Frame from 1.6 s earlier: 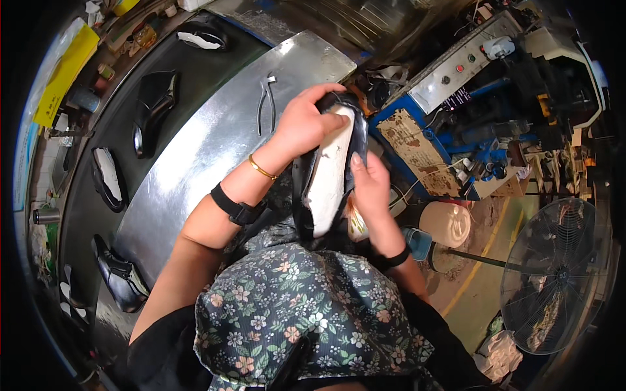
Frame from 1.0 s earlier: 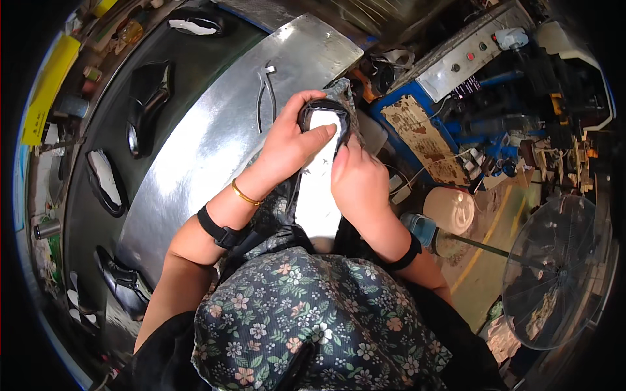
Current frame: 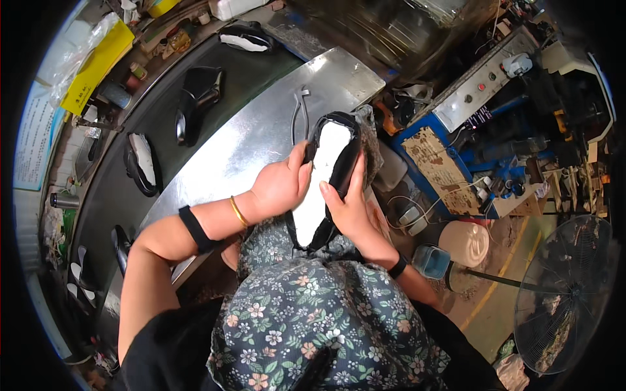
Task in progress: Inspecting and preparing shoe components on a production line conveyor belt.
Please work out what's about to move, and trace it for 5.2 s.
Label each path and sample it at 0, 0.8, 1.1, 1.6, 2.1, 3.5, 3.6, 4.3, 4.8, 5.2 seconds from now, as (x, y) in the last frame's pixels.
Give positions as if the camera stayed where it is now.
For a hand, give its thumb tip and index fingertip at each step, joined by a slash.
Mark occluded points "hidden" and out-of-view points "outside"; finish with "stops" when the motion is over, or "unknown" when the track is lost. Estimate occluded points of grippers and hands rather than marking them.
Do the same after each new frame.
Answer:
black leather shoe with white insole: (324, 179) (340, 197) (339, 198) (355, 204) (369, 216) (363, 35) stops
black leather shoe with white insole: (246, 37) (246, 37) (246, 37) (246, 37) (246, 37) (252, 69) (264, 83) (354, 196) (342, 201) (348, 190)
left hand: (308, 160)/(305, 152) (367, 152)/(370, 135) (366, 153)/(371, 137) (393, 203)/(396, 159) (281, 181)/(286, 175) (212, 76)/(194, 58) (209, 98)/(190, 76) (375, 186)/(367, 145) (351, 181)/(331, 137) (332, 173)/(328, 140)
right hand: (322, 181)/(363, 148) (377, 148)/(367, 132) (378, 149)/(366, 134) (396, 179)/(392, 143) (401, 242)/(412, 215) (342, 166)/(348, 139) (336, 163)/(344, 130) (370, 150)/(401, 129) (376, 158)/(378, 142) (373, 160)/(373, 140)

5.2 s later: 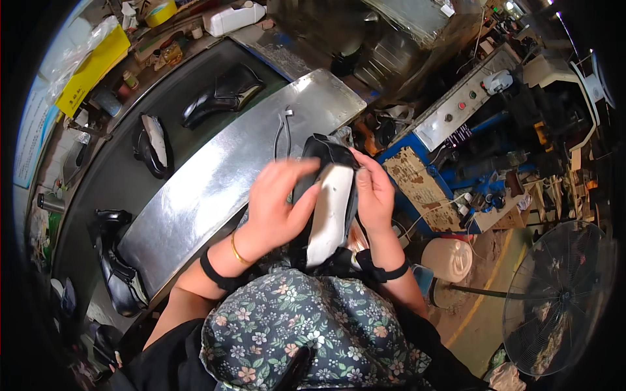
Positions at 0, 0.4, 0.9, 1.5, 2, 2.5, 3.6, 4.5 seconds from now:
black leather shoe with white insole: (330, 203) (327, 197) (321, 201) (319, 204) (329, 206) (314, 203) (327, 212) (366, 248)
left hand: (315, 185)/(312, 155) (327, 162)/(322, 130) (326, 171)/(315, 139) (326, 174)/(322, 140) (326, 160)/(342, 137) (284, 184)/(289, 173) (353, 163)/(359, 151) (347, 240)/(363, 219)
right hand: (353, 175)/(354, 156) (357, 204)/(350, 193) (342, 219)/(347, 196) (346, 185)/(330, 182) (338, 203)/(349, 182) (318, 207)/(343, 179) (361, 176)/(364, 150) (416, 261)/(401, 239)

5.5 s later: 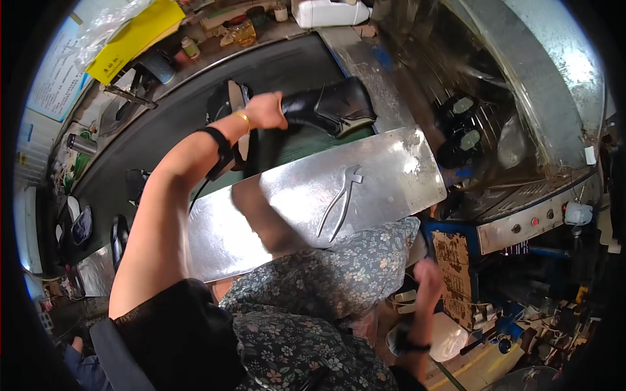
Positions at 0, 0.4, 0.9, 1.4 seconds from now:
black leather ankle boot: (330, 107) (323, 254) (350, 337) (358, 321)
left hand: (285, 126)/(280, 105) (283, 253)/(315, 255) (364, 353)/(369, 298) (386, 301)/(398, 253)
right hand: (422, 269)/(422, 264) (429, 302)/(439, 283) (400, 311)/(409, 294) (398, 294)/(399, 268)

